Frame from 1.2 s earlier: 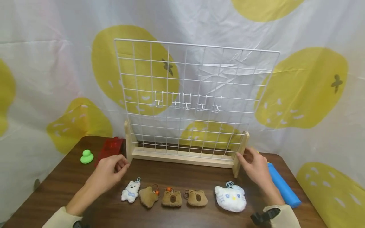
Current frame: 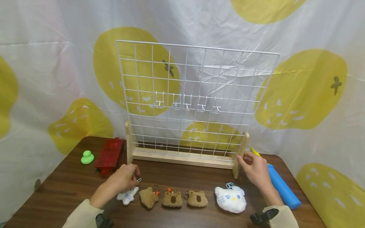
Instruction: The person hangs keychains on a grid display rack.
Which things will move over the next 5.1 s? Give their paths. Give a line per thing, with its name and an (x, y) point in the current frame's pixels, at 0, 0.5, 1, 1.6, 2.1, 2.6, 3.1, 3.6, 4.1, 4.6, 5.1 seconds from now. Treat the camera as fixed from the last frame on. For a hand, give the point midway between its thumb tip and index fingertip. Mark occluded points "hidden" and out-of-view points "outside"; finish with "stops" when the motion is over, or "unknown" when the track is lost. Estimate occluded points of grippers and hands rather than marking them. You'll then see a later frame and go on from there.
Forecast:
white plush dog keychain: (128, 196) (134, 190) (147, 154) (159, 134) (160, 124) (160, 126) (163, 122) (158, 120) stops
left hand: (143, 176) (146, 171) (153, 142) (160, 119) (162, 109) (164, 112) (163, 115) (161, 136) (162, 175) (161, 189) (159, 183)

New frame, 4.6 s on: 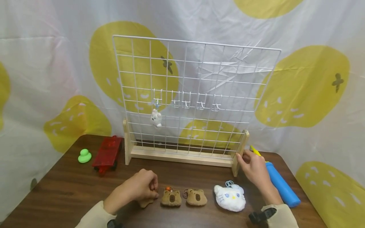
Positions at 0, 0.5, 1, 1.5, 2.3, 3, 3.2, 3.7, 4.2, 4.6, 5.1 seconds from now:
brown plush capybara keychain: (146, 202) (144, 198) (156, 177) (165, 161) (176, 134) (174, 127) (175, 127) (173, 125) (173, 122) stops
left hand: (160, 188) (158, 182) (164, 164) (168, 148) (177, 111) (176, 106) (176, 107) (171, 113) (168, 127) (169, 141) (174, 166)

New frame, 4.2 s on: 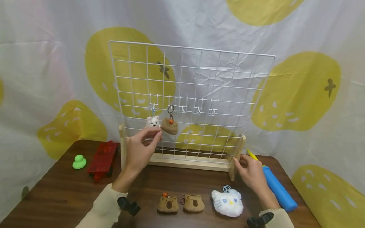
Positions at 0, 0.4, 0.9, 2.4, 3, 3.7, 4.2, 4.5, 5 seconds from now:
brown plush capybara keychain: (168, 204) (168, 204) (168, 204) (171, 206) (170, 205) (171, 185) (174, 174) (175, 169) (182, 156)
left hand: (165, 131) (166, 145) (171, 171) (170, 195) (168, 185) (173, 171) (175, 159) (178, 148) (184, 134)

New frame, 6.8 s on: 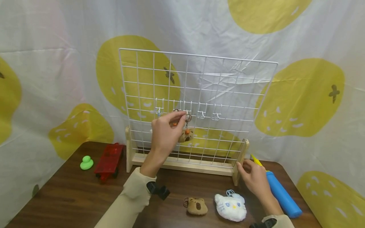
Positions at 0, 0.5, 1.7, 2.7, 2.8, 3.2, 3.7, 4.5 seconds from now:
brown plush capybara keychain: (197, 206) (197, 206) (197, 206) (197, 206) (196, 206) (197, 206) (196, 207) (185, 202)
left hand: (188, 115) (183, 123) (193, 187) (189, 193) (189, 193) (190, 194) (186, 196) (173, 187)

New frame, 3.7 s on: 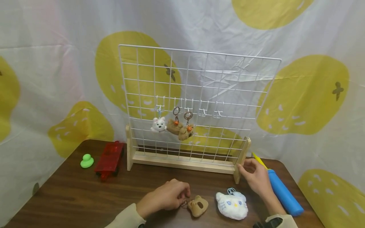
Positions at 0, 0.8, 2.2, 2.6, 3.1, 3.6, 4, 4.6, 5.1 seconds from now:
brown plush capybara keychain: (197, 206) (186, 200) (186, 199) (186, 191) (186, 187) (188, 180) (186, 178) (185, 172) (192, 163)
left hand: (187, 194) (174, 185) (183, 179) (184, 171) (185, 167) (185, 166) (191, 163) (196, 158) (201, 147)

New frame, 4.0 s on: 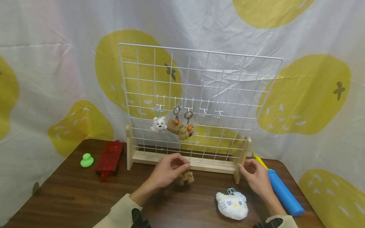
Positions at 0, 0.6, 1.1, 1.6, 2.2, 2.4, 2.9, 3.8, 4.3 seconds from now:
brown plush capybara keychain: (186, 178) (185, 172) (192, 163) (198, 142) (201, 135) (202, 134) (202, 132) stops
left hand: (191, 163) (196, 158) (201, 147) (205, 127) (208, 116) (208, 114) (207, 114) (209, 142) (222, 167)

